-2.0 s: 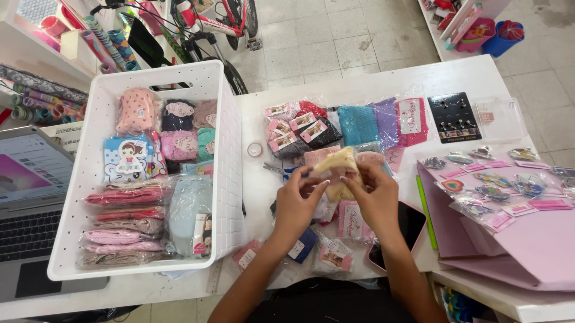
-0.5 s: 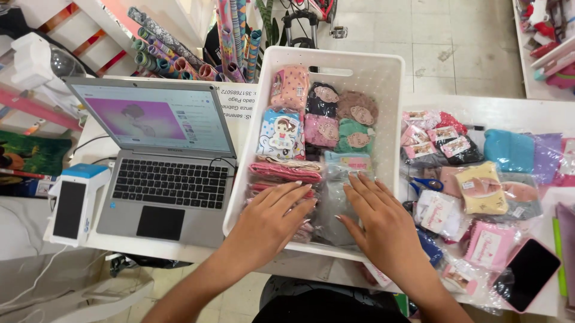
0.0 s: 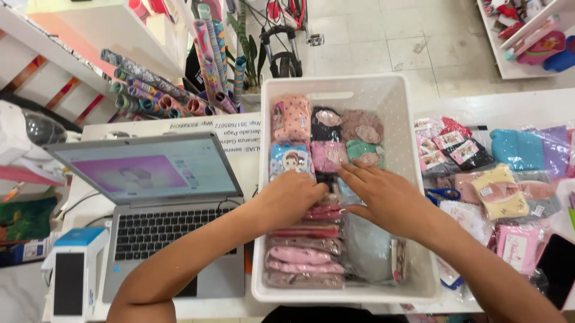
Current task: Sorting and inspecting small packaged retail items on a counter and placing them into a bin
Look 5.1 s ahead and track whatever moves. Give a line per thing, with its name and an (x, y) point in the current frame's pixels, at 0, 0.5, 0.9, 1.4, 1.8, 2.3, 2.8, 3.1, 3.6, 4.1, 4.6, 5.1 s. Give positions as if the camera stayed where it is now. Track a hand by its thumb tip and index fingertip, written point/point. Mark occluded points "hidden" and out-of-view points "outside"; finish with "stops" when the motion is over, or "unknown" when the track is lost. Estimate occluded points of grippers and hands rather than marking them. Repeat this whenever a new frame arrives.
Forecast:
clear multipack bag of lace underwear: (346, 139) (340, 137) (345, 138) (345, 130) (344, 129) (344, 128) (348, 120) (343, 126) (342, 125) (344, 121) (348, 114) (349, 113)
mint green lace underwear: (364, 153) (353, 157) (354, 166) (355, 154) (356, 144) hidden hidden hidden hidden hidden hidden hidden
left hand: (314, 196)/(316, 194) (326, 168)/(327, 163) (332, 157)/(335, 139) (329, 138)/(327, 139) (330, 138)/(321, 140) (334, 136)/(335, 135) (351, 116)/(356, 107) (341, 170)/(350, 165) (323, 174)/(331, 139) (336, 150)/(335, 156) (329, 110)/(338, 100) (327, 103)/(337, 101)
right hand: (345, 210)/(338, 172) (353, 160)/(345, 129) (355, 180)/(345, 136) (353, 161)/(348, 123) (357, 147)/(352, 136) (362, 153)/(348, 120) (369, 127)/(354, 117) (371, 125)/(355, 118) (370, 127)/(352, 115) (370, 129)/(352, 116) (374, 116)/(361, 108) (376, 120)/(366, 113)

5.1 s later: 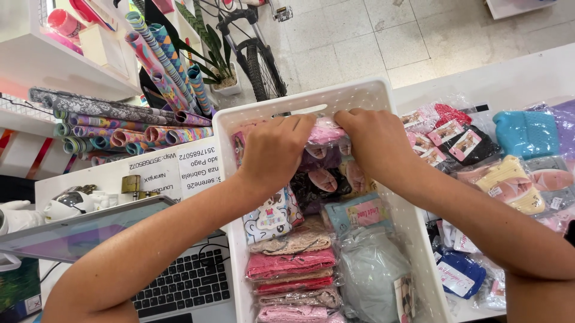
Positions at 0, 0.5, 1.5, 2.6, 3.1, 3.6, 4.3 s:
clear multipack bag of lace underwear: (323, 133) (330, 155) (331, 145) (330, 155) (330, 155) (329, 155) (321, 150)
mint green lace underwear: hidden hidden (360, 140) (355, 168) (355, 168) (350, 166) hidden
left hand: (294, 130)/(305, 126) (319, 158)/(328, 140) (312, 161)/(323, 148) (324, 238)/(332, 244) (338, 232)/(336, 232) (314, 215)/(324, 150) (312, 163)/(313, 163)
right hand: (357, 134)/(344, 129) (382, 169)/(360, 161) (343, 151)/(340, 141) (379, 296)/(353, 261) (373, 294)/(352, 266) (385, 202)/(361, 170) (351, 170)/(316, 139)

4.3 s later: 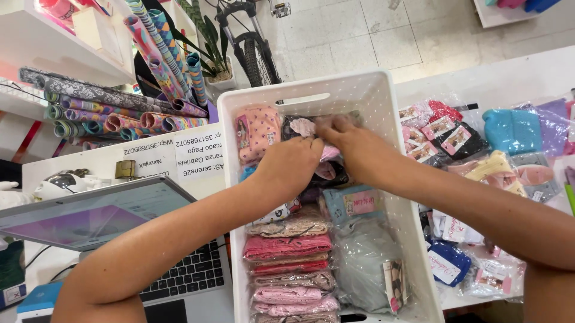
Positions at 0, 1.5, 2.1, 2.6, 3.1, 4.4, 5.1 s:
clear multipack bag of lace underwear: (321, 142) outside outside outside (536, 202) (553, 220) (563, 210)
mint green lace underwear: hidden (567, 292) (546, 252) (556, 224) (504, 186) (475, 182) (480, 180)
left hand: (312, 153)/(313, 154) outside/(536, 285) (522, 257)/(501, 231) (536, 274)/(495, 224) (463, 237)/(458, 232) (502, 226)/(495, 218) (526, 218)/(520, 197)
right hand: (350, 161)/(318, 130) outside outside outside (545, 219)/(568, 172) (543, 241)/(572, 192) (525, 209)/(529, 200)

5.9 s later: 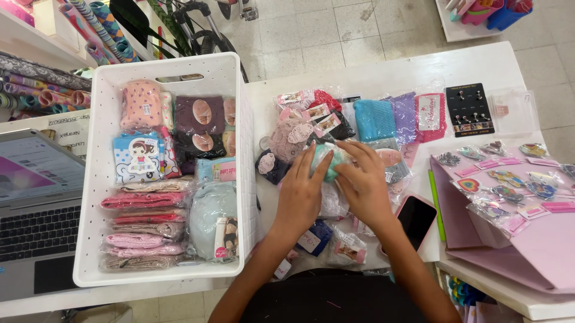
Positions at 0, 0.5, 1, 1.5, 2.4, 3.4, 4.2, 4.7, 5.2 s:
clear multipack bag of lace underwear: (295, 154) (300, 170) (296, 197) stops
mint green lace underwear: (329, 161) (369, 191) (327, 181) (330, 177) (357, 194) (355, 198) (357, 194) (349, 206) (352, 239)
left hand: (317, 180)/(331, 153) (343, 208)/(339, 164) (300, 178)/(314, 189) (295, 181)/(302, 157) (309, 208)/(318, 208) (294, 218)/(295, 197) (351, 223)/(330, 193) (358, 222)/(348, 204) (332, 205)/(338, 198)
right hand: (335, 171)/(335, 171) (394, 163)/(390, 156) (369, 168)/(370, 169) (376, 177)/(371, 172) (399, 182)/(399, 164) (413, 172)/(407, 163) (390, 192)/(391, 163) (364, 214)/(368, 203) (379, 215)/(372, 211)

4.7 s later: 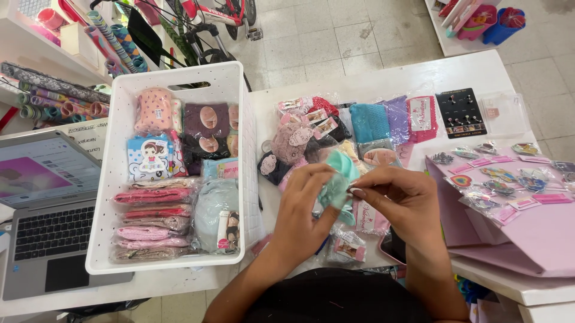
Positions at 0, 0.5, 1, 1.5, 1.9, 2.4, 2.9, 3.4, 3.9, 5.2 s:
mint green lace underwear: (339, 186) (342, 216) (394, 197) (346, 215) (343, 203) (344, 213) (344, 213) (347, 210) (344, 210) (342, 211)
left hand: (346, 197)/(338, 182) (322, 182)/(328, 177) (328, 200)/(319, 217) (333, 196)/(334, 200) (332, 202)/(332, 189) (324, 193)/(326, 211) (316, 184)/(323, 178) (341, 204)/(342, 188) (329, 199)/(331, 188) (339, 213)/(331, 198)
right hand: (354, 195)/(357, 184) (368, 195)/(362, 192) (430, 150)/(429, 143) (343, 207)/(347, 204) (346, 198)/(346, 186) (351, 195)/(345, 191) (346, 201)/(349, 188) (344, 199)/(351, 190) (345, 204)/(339, 191) (352, 198)/(349, 193)

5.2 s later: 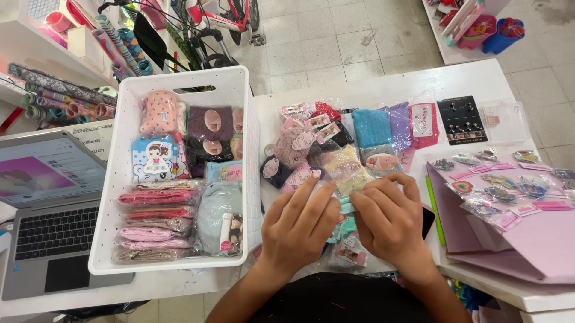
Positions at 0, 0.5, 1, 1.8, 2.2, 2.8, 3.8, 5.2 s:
mint green lace underwear: (346, 217) (356, 209) (352, 225) (341, 219) (346, 220) (350, 235) (351, 231) (352, 230)
left hand: (343, 218)/(335, 203) (334, 205)/(334, 197) (340, 209)/(340, 202) (347, 225)/(343, 214) (341, 227)/(339, 216) (347, 213)/(339, 210) (345, 220)/(337, 221) (340, 214)/(339, 210)
right hand: (356, 204)/(353, 199) (384, 198)/(380, 195) (344, 215)/(348, 218) (353, 219)/(363, 235) (375, 221)/(378, 237) (341, 218)/(355, 238) (354, 225)/(350, 233) (357, 207)/(372, 227)

